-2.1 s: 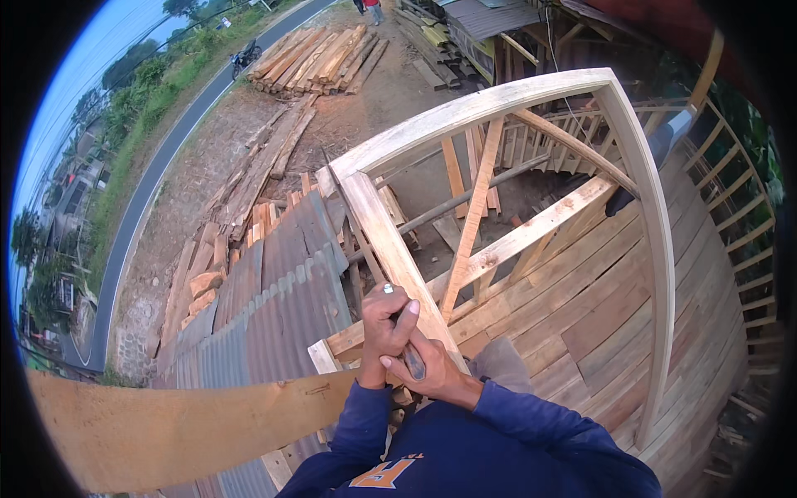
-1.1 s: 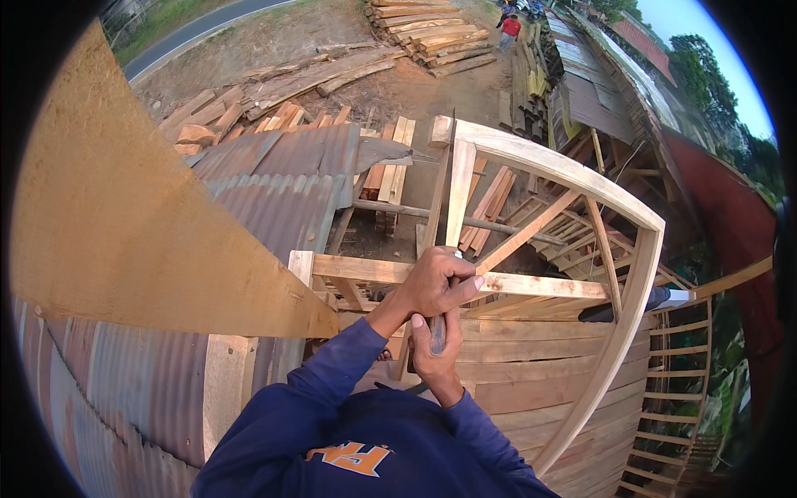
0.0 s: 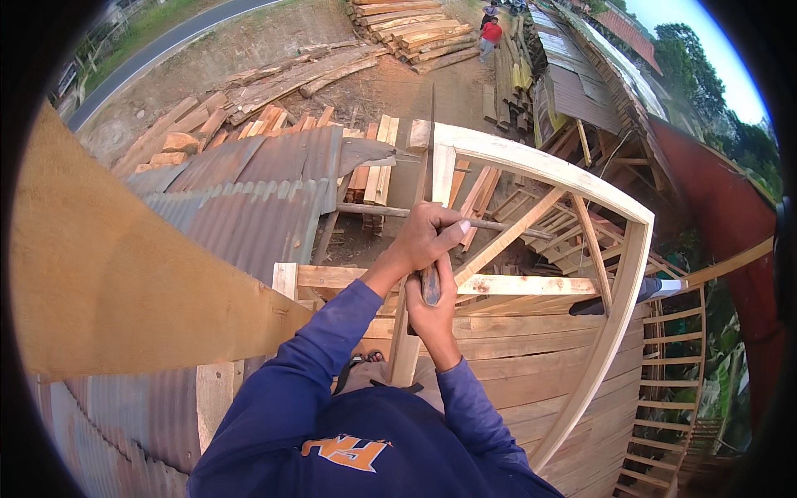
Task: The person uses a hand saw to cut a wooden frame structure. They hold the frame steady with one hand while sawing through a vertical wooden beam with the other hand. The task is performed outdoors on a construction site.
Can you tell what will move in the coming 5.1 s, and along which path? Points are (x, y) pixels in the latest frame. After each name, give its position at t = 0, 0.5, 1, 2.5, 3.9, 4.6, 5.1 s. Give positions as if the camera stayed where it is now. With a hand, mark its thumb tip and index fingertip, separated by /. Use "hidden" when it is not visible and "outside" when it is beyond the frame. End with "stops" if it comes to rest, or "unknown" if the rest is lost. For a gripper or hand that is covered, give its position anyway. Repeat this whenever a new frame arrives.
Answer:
hand saw: (430, 187) (439, 132) (426, 228) (430, 254) (438, 132) (426, 222) (424, 169)
left hand: (469, 233)/(444, 243) (472, 162)/(450, 183) (462, 282)/(440, 286) (466, 311)/(444, 311) (472, 164)/(455, 186) (464, 274)/(439, 279) (474, 215)/(449, 227)
right hand: (413, 281)/(424, 252) (420, 223)/(433, 189) (401, 326)/(413, 302) (412, 338)/(422, 311) (417, 223)/(437, 188) (408, 316)/(424, 280) (417, 269)/(432, 235)

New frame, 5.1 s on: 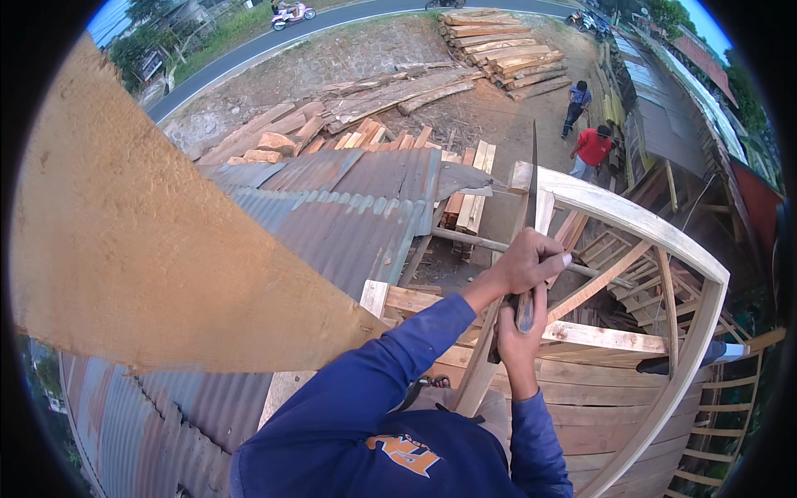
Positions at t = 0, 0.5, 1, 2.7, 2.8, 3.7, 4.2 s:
hand saw: (530, 214) (545, 174) (531, 204) (534, 248) (538, 266) (535, 232) (542, 202)
left hand: (571, 269)/(546, 275) (579, 207)/(558, 221) (568, 257)/(549, 266) (557, 306)/(538, 315) (559, 329)/(540, 331) (553, 285)/(537, 301) (565, 238)/(549, 264)
right hand: (509, 311)/(528, 280) (524, 257)/(547, 226) (509, 308)/(543, 282) (503, 344)/(530, 307) (508, 352)/(531, 318) (502, 327)/(527, 292) (514, 295)/(538, 261)

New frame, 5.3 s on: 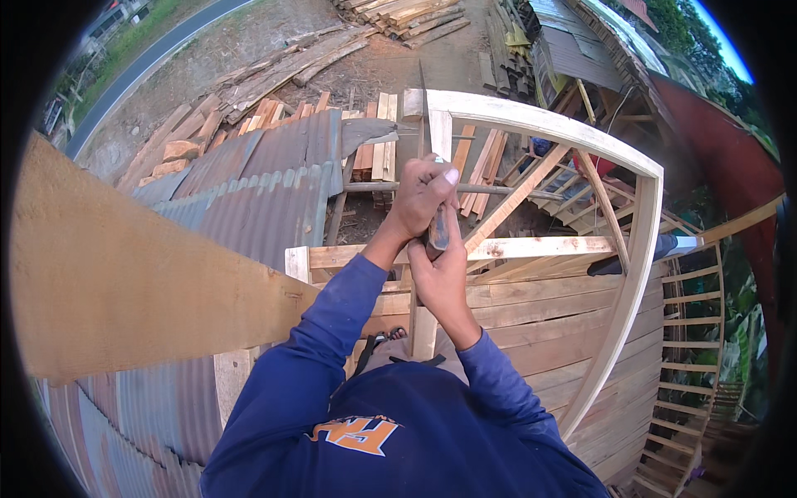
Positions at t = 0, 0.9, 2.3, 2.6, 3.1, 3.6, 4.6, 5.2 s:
hand saw: (427, 146) (428, 118) (441, 191) (423, 80) (426, 104) (432, 135) (437, 186) (434, 155)
left hand: (460, 179)/(449, 205) (462, 151)/(452, 171) (477, 246)/(462, 254) (451, 98)/(446, 129) (456, 129)/(450, 155) (465, 175)/(452, 189) (466, 224)/(451, 240) (458, 186)/(449, 202)
right hand: (419, 245)/(439, 203) (428, 210)/(438, 177) (431, 297)/(457, 246) (419, 162)/(434, 129) (421, 199)/(440, 161) (427, 232)/(439, 193) (427, 276)/(448, 230) (419, 242)/(442, 198)

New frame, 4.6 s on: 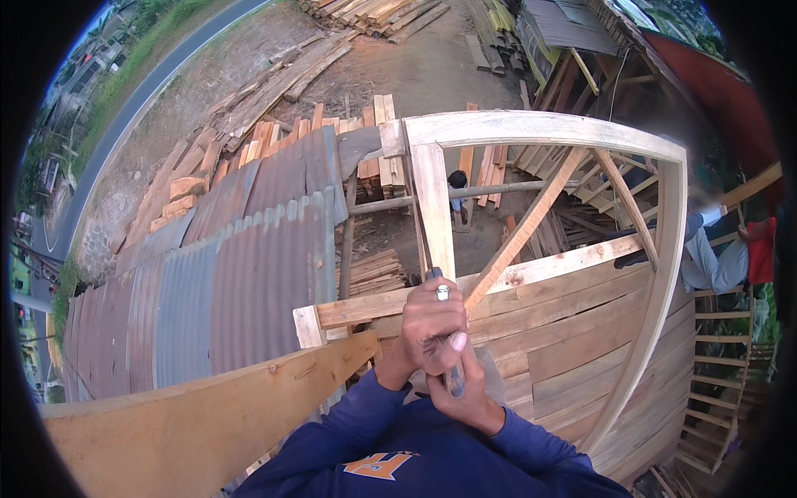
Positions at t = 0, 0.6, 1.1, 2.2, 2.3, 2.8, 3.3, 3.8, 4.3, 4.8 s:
hand saw: (426, 255) (416, 216) (433, 255) (430, 242) (400, 144) (408, 193) (420, 199) (423, 215) (425, 270) (429, 248)
left hand: (462, 314)/(449, 322) (448, 261)/(442, 274) (461, 310)/(454, 316) (457, 290)/(449, 298) (418, 169)/(418, 200) (446, 243)/(435, 255) (457, 255)/(445, 264) (462, 270)/(444, 281) (466, 327)/(447, 335) (472, 303)/(453, 316)
right hand: (430, 352)/(447, 300) (417, 316)/(436, 261) (426, 356)/(452, 300) (427, 338)/(444, 284) (400, 255)/(411, 202) (415, 305)/(432, 250) (423, 310)/(441, 256) (428, 319)/(443, 272) (430, 375)/(441, 329) (434, 354)/(457, 296)

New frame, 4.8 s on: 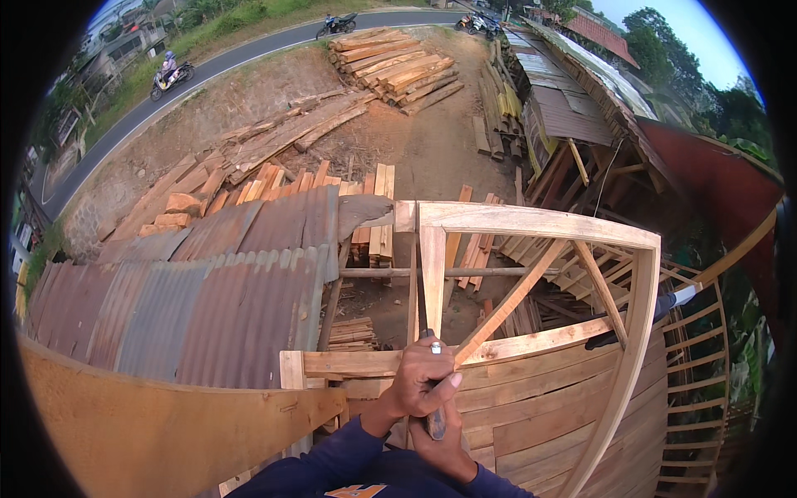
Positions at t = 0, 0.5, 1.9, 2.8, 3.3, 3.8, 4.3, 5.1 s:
hand saw: (422, 314) (416, 335) (411, 228) (422, 301) (423, 313) (422, 335) (420, 322) (408, 213)
left hand: (454, 359)/(436, 370) (444, 377)/(427, 390) (424, 207)/(422, 240) (447, 336)/(435, 350) (456, 352)/(435, 362) (458, 380)/(439, 388) (457, 359)/(437, 374) (430, 235)/(423, 267)
right hand: (413, 404)/(439, 357) (403, 426)/(430, 376) (398, 287)/(416, 241) (411, 388)/(433, 340) (415, 400)/(438, 353) (418, 410)/(435, 369) (419, 406)/(434, 364) (398, 312)/(417, 268)

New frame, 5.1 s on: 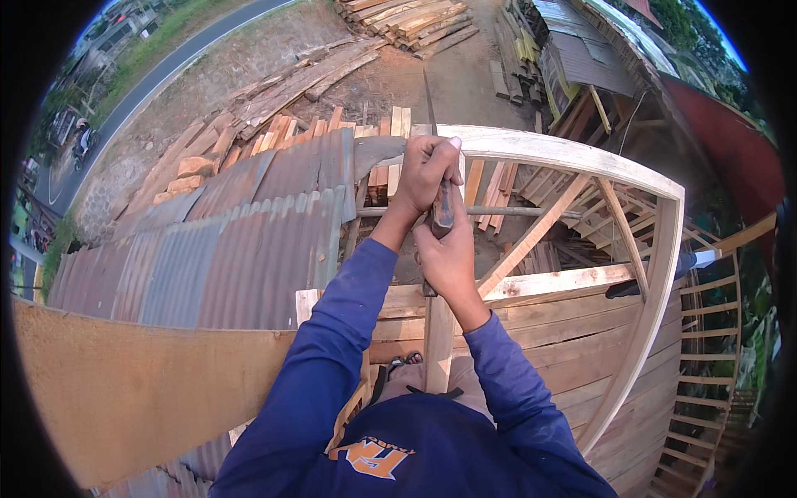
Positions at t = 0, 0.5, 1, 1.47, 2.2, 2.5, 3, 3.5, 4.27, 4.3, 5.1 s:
hand saw: (435, 132) (436, 142) (435, 146) (444, 193) (434, 129) (451, 234) (445, 258) (443, 257) (425, 125) (429, 120) (454, 238)
left hand: (459, 152)/(452, 187) (464, 165)/(458, 197) (466, 163)/(460, 194) (475, 228)/(460, 250) (460, 145)/(452, 181) (475, 262)/(463, 283) (477, 292)/(464, 309) (474, 288)/(457, 304) (472, 146)/(458, 173) (476, 139)/(461, 166) (507, 274)/(480, 282)
right hand: (424, 236)/(444, 191) (432, 247)/(453, 197) (436, 252)/(456, 202) (438, 297)/(459, 245) (422, 237)/(446, 190) (433, 327)/(461, 278) (435, 345)/(465, 295) (433, 353)/(455, 305) (440, 221)/(448, 191) (443, 214)/(453, 181) (456, 310)/(469, 276)

